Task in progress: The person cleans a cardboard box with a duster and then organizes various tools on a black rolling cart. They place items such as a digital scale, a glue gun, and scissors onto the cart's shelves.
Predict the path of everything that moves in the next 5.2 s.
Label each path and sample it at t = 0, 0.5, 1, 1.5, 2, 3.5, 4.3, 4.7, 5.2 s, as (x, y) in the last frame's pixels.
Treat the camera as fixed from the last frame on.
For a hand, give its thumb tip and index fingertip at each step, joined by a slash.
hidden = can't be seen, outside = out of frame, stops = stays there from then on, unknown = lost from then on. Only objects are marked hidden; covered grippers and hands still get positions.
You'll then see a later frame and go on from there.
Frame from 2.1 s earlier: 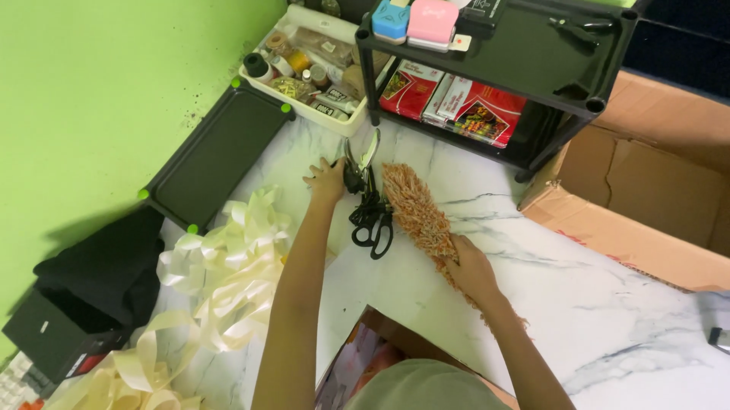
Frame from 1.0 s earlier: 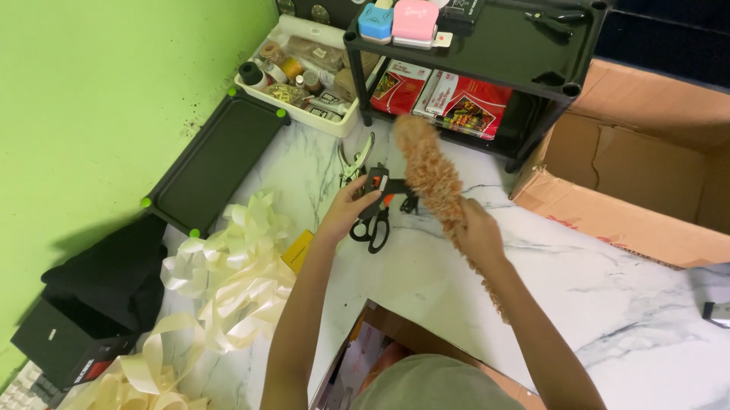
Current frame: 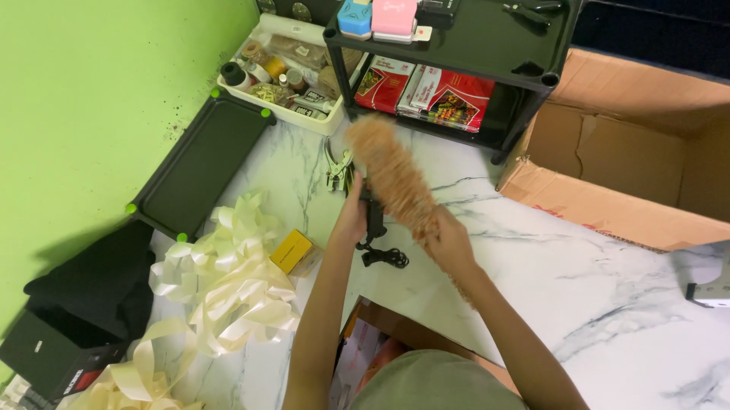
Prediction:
orange fluffy duster: (416, 211) (443, 225) (467, 240) (467, 240) (467, 240) (467, 240) (444, 225) (430, 213) (464, 233)
black glue gun with cord: (372, 211) (324, 172) (357, 167) (443, 78) (504, 9) (481, 28) stops
large black-handled scissors: (365, 226) (365, 226) (365, 226) (365, 226) (365, 226) (365, 226) (370, 214) (361, 212) (359, 174)
left hand: (351, 177)/(370, 175) (301, 163)/(322, 144) (331, 161)/(350, 141) (429, 78)/(458, 62) (464, 24)/(461, 11) (377, 141)/(378, 131) (380, 239)/(362, 211) (341, 218)/(358, 221) (343, 196)/(362, 170)
right hand: (429, 233)/(428, 210) (445, 241)/(452, 216) (418, 204)/(424, 186) (449, 141)/(486, 67) (517, 47)/outside (443, 206)/(441, 176) (456, 246)/(441, 216) (443, 240)/(434, 205) (466, 248)/(449, 220)

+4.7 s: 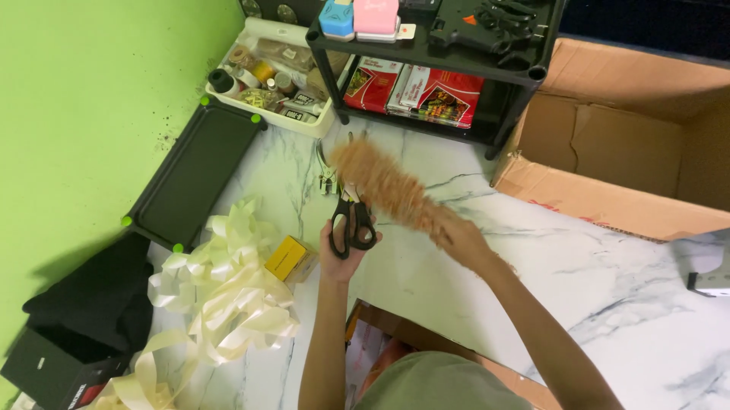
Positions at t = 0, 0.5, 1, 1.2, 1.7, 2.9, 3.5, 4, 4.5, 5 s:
orange fluffy duster: (420, 211) (457, 229) (459, 241) stops
black glue gun with cord: (465, 31) (465, 31) (465, 31) (465, 31) (458, 32) (470, 2) stops
large black-handled scissors: (351, 211) (345, 172) (426, 139) (492, 87) outside outside outside outside outside outside
left hand: (331, 218)/(349, 220) (329, 199)/(348, 169) (436, 171)/(431, 146) (485, 142)/(471, 91) (543, 16)/outside (458, 47)/(479, 3) outside outside outside (405, 17)/outside
right hand: (436, 236)/(425, 201) (459, 243)/(442, 215) (432, 204)/(434, 154) (516, 145)/(518, 122) outside outside (568, 21)/outside outside outside outside

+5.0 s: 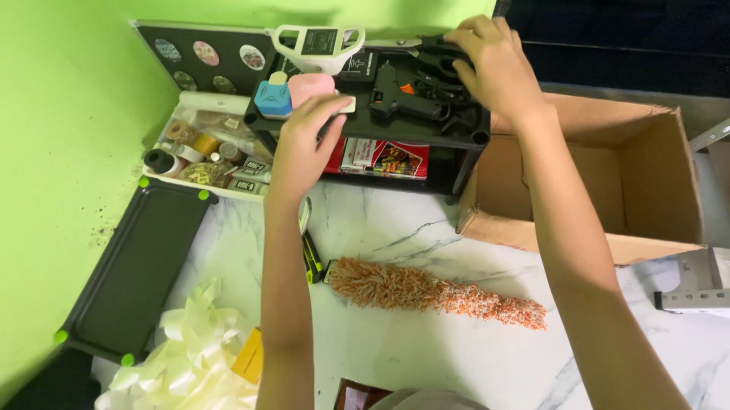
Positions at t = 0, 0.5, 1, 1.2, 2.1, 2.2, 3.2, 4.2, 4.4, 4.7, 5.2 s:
orange fluffy duster: (433, 295) (424, 281) (406, 261) (382, 265) (430, 235) (417, 265) (450, 307) stops
black glue gun with cord: (401, 99) (401, 99) (401, 99) (401, 99) (401, 99) (401, 99) (401, 99) (432, 96) (392, 76) (366, 78) (377, 84)
large black-handled scissors: (424, 48) (441, 56) stops
silver hole punch pliers: (305, 216) (290, 231) (303, 225) (313, 252) (342, 258) (332, 245) (449, 125) (519, 73) (496, 63) (417, 113) (390, 116)
left hand: (346, 119)/(350, 101) (310, 246)/(281, 229) (314, 235)/(290, 235) (310, 240)/(317, 240) (350, 268)/(330, 249) (341, 259)/(336, 248) (427, 137)/(435, 89) (422, 124)/(430, 78) (399, 107)/(400, 59) (375, 98)/(372, 24) (386, 115)/(377, 48)
right hand: (459, 68)/(450, 40) (444, 310)/(425, 265) (421, 280)/(420, 255) (409, 293)/(400, 267) (437, 262)/(437, 233) (433, 287)/(430, 262) (456, 145)/(445, 83) (514, 105)/(526, 62) (492, 101)/(508, 51) (421, 139)/(424, 87) (390, 132)/(400, 93)

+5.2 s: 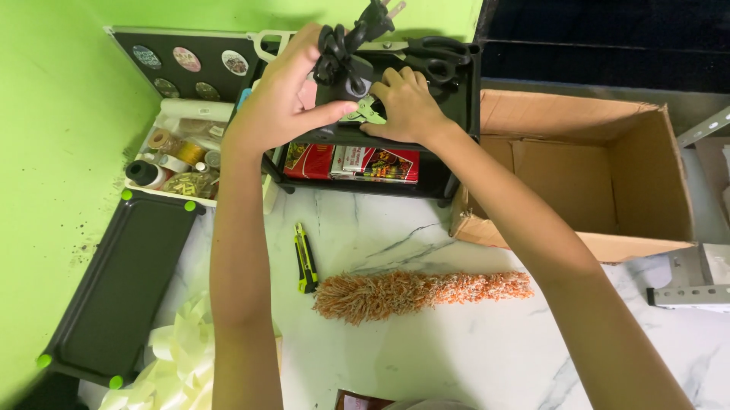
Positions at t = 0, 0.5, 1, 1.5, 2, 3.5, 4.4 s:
black glue gun with cord: (342, 74) (392, 73) (428, 88) (411, 92) (404, 80) (395, 62) (400, 67)
silver hole punch pliers: (365, 112) (390, 116) stops
left hand: (357, 107)/(344, 42) (391, 106)/(385, 51) (407, 111)/(424, 69) (376, 117)/(399, 50) (380, 95)/(383, 74) (370, 75)/(382, 35) (365, 68)/(389, 33)
right hand: (369, 130)/(378, 93) (425, 108)/(429, 73) (463, 117)/(464, 90) (447, 111)/(448, 76) (421, 110)/(410, 75) (418, 79)/(437, 37) (430, 112)/(435, 78)

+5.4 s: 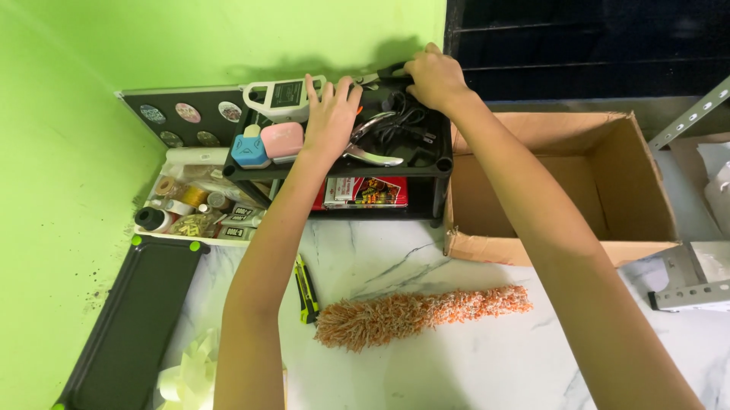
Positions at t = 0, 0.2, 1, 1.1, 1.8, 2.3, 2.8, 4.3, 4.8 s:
black glue gun with cord: (367, 100) (368, 101) (396, 83) (406, 87) (446, 61) (425, 86) (422, 92) (409, 143) (414, 137)
large black-handled scissors: (382, 75) (383, 77) (366, 73) stops
left hand: (348, 111)/(355, 87) (348, 107)/(356, 87) (369, 97)/(376, 61) (381, 97)/(395, 66) (404, 132)/(403, 127) (331, 95)/(333, 85) (340, 97)/(343, 97) (393, 161)/(371, 136) (405, 157)/(394, 130)
right hand: (410, 93)/(411, 75) (409, 94)/(406, 74) (427, 93)/(415, 60) (431, 88)/(418, 76) (488, 69)/(490, 62) (466, 97)/(474, 79) (459, 108)/(464, 94) (418, 77)/(408, 52) (416, 72)/(403, 54)

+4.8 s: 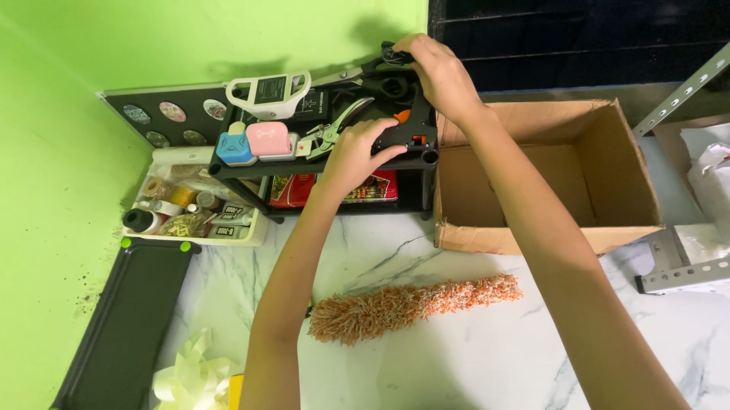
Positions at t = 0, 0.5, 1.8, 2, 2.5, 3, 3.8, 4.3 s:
orange fluffy duster: (413, 304) (413, 304) (413, 304) (413, 304) (413, 304) (413, 304) (407, 282) (395, 260)
black glue gun with cord: (413, 130) (405, 136) (402, 131) (403, 130) (411, 133) (393, 131) stops
yellow-green and black utility knife: (304, 289) (304, 289) hidden hidden hidden hidden (287, 263) (310, 276)
left hand: (404, 150)/(393, 123) (376, 156)/(378, 128) (384, 109)/(371, 83) (388, 106)/(378, 83) (404, 101)/(391, 94) (342, 137)/(342, 126) (313, 268)/(279, 260) (326, 287)/(328, 283)
right hand: (414, 66)/(401, 48) (426, 91)/(419, 87) (405, 92)/(393, 70) (410, 87)/(395, 58) (416, 63)/(413, 42) (402, 198)/(388, 189) (425, 298)/(416, 273) (403, 275)/(399, 252)

